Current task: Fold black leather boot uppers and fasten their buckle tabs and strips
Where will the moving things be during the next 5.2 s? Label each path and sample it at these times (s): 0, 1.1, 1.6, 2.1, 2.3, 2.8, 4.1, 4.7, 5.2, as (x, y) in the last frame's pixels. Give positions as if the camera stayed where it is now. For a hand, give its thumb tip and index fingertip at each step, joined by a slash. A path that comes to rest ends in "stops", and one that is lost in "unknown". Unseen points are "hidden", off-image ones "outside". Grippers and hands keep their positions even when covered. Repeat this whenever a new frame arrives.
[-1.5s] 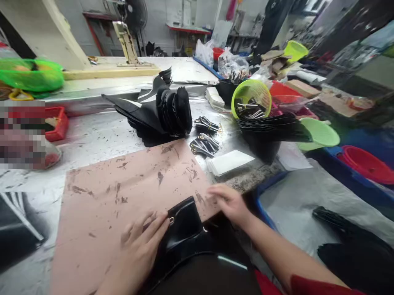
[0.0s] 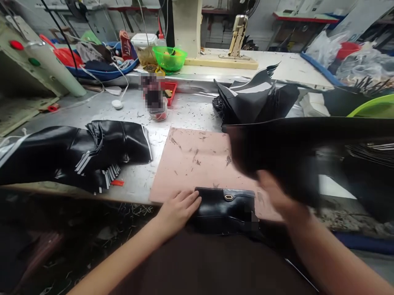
black leather boot panel with gold buckle: (225, 211) (218, 219) (222, 215) (227, 213) (228, 213) (234, 212) (237, 212) (228, 210) (305, 198)
black leather boot panel: (286, 156) (225, 169) (230, 172) (232, 170) (234, 165) (231, 166) (231, 163) (243, 168) (269, 147)
white reinforcement strip: (314, 181) (314, 181) (314, 181) (314, 181) (314, 181) (314, 181) (314, 181) (301, 174) hidden
left hand: (192, 204)/(201, 200) (196, 207)/(201, 202) (197, 205)/(200, 201) (211, 201)/(214, 200) (209, 201)/(213, 199) (220, 203)/(225, 198) (239, 197)/(243, 186) (230, 157)/(230, 157) (248, 218)/(247, 211)
right hand: (260, 172)/(266, 163) (211, 186)/(215, 193) (221, 186)/(236, 164) (245, 191)/(250, 175) (243, 181)/(248, 173) (242, 180)/(248, 163) (254, 197)/(243, 187) (313, 174)/(304, 163) (311, 177)/(300, 169)

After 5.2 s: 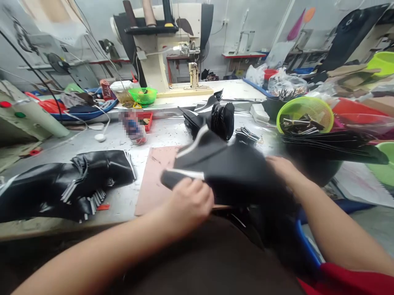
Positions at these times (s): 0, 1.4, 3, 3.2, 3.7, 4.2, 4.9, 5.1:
black leather boot panel with gold buckle: (237, 176) (230, 206) (224, 205) (223, 206) (220, 208) (227, 205) stops
black leather boot panel: (209, 147) (206, 161) (200, 164) (200, 164) (197, 164) (200, 163) stops
white reinforcement strip: hidden (212, 184) (207, 189) (209, 191) (203, 191) (214, 186) stops
left hand: (204, 200)/(206, 197) (199, 183)/(195, 178) (182, 190)/(194, 191) (185, 192)/(193, 194) (184, 191)/(192, 195) (192, 186)/(197, 191) (204, 190)/(209, 189) (204, 190)/(208, 190)
right hand: (266, 166)/(259, 162) (228, 184)/(230, 176) (208, 183)/(201, 183) (196, 182)/(192, 181) (206, 193)/(205, 193) (269, 212)/(272, 213) (212, 186)/(217, 181) (212, 183)/(220, 179)

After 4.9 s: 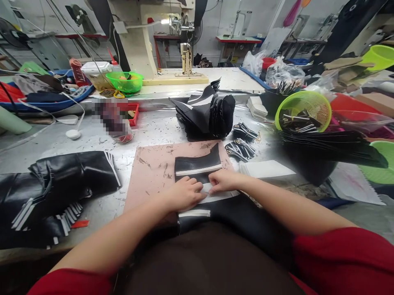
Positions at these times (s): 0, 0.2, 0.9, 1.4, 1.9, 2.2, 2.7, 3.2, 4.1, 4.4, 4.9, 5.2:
black leather boot panel with gold buckle: (229, 211) (230, 214) (227, 155) (204, 120) (197, 126) stops
black leather boot panel: (198, 167) (200, 167) (181, 93) (203, 98) (205, 95) stops
white reinforcement strip: (215, 193) (212, 192) (206, 124) (203, 110) (201, 104) stops
black leather boot panel with taped edge: hidden hidden (60, 179) (60, 179) (56, 190) (63, 186) (172, 202) (201, 218) (191, 228) (193, 228) (193, 232) (195, 233)
thin white tape backing: hidden hidden hidden hidden hidden hidden hidden (198, 199) (209, 202) (212, 202) stops
left hand: (202, 199)/(206, 196) (202, 199)/(206, 197) (138, 195)/(143, 189) (146, 197)/(152, 194) (46, 204)/(41, 201) (54, 205)/(64, 190) (175, 254)/(184, 213) (183, 216)/(186, 209) (173, 203)/(172, 205) (174, 205)/(175, 206) stops
right hand: (210, 193)/(216, 187) (210, 189)/(219, 185) (213, 94)/(211, 91) (209, 96)/(215, 96) (238, 162)/(238, 156) (219, 190)/(218, 186) (186, 182)/(182, 183) (212, 199)/(209, 198) (175, 201)/(174, 203) (176, 201)/(177, 205) (178, 203)/(177, 208) (179, 202)/(177, 207)

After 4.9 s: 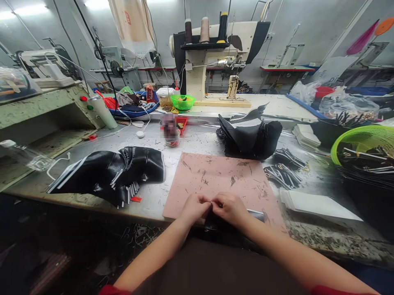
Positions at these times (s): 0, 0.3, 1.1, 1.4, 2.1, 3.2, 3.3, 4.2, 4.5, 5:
black leather boot panel with taped edge: (229, 229) (231, 230) (237, 222) (233, 213) (251, 227) stops
thin white tape backing: (249, 211) (250, 211) (272, 214) hidden hidden hidden hidden hidden hidden hidden
small black tab with gold buckle: hidden hidden hidden hidden (270, 167) (250, 197) (251, 197) (250, 200) (249, 200) (253, 201)
left hand: (209, 205)/(211, 206) (211, 204)/(211, 205) (207, 200)/(208, 202) (207, 194)/(208, 197) (235, 188)/(235, 188) (250, 197)/(249, 198) (252, 197)/(249, 197) (248, 200)/(250, 202) (250, 199)/(248, 199) (256, 200)/(248, 198)
right hand: (214, 202)/(213, 206) (216, 201)/(213, 205) (284, 221)/(284, 227) (324, 232)/(330, 243) (270, 168)/(267, 169) (255, 193)/(250, 197) (255, 193)/(251, 197) (252, 197)/(250, 199) (253, 196)/(248, 197) (259, 195)/(256, 198)

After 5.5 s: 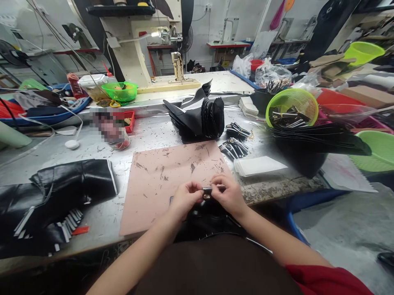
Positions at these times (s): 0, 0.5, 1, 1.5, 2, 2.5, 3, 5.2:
black leather boot panel with taped edge: (207, 220) (207, 220) (208, 211) (210, 208) (208, 209) (206, 210) (210, 205) (191, 222)
left hand: (206, 192)/(201, 190) (210, 194)/(201, 186) (201, 194)/(196, 188) (200, 193)/(195, 189) (201, 194)/(196, 197) (197, 198)/(202, 194) (190, 200)/(202, 195) (178, 223)/(181, 210)
right hand: (216, 183)/(213, 187) (212, 190)/(209, 195) (245, 189)/(250, 197) (242, 199)/(235, 202) (230, 197)/(221, 201) (227, 198)/(211, 191) (233, 193)/(218, 187) (182, 194)/(185, 202)

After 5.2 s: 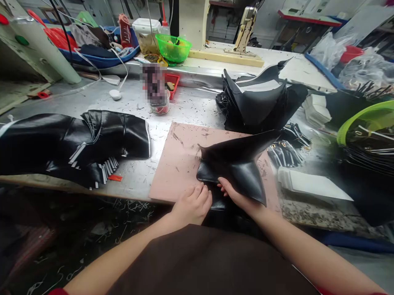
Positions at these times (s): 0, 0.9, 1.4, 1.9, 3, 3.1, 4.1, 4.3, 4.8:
black leather boot panel with taped edge: (223, 209) (224, 205) (232, 216) (238, 209) (243, 206) (245, 207) (232, 205) (233, 208) (247, 176)
small black tab with gold buckle: hidden hidden hidden (238, 191) hidden hidden (238, 191) (237, 192) (256, 154)
black leather boot panel: (235, 162) (237, 167) (241, 169) (240, 163) (238, 162) (239, 162) (242, 165) (244, 164) (276, 104)
left hand: (206, 203)/(210, 192) (201, 199)/(209, 192) (215, 201)/(227, 191) (219, 198)/(226, 196) (234, 193)/(239, 193) (234, 194)/(245, 193) (198, 186)/(206, 180) (213, 172)/(211, 159) (262, 118)/(249, 120)
right hand: (218, 177)/(219, 186) (233, 178)/(249, 163) (237, 184)/(238, 177) (257, 176)/(256, 166) (258, 181)/(258, 176) (259, 181)/(263, 178) (268, 202)/(251, 188) (278, 195)/(262, 185) (306, 181)/(299, 175)

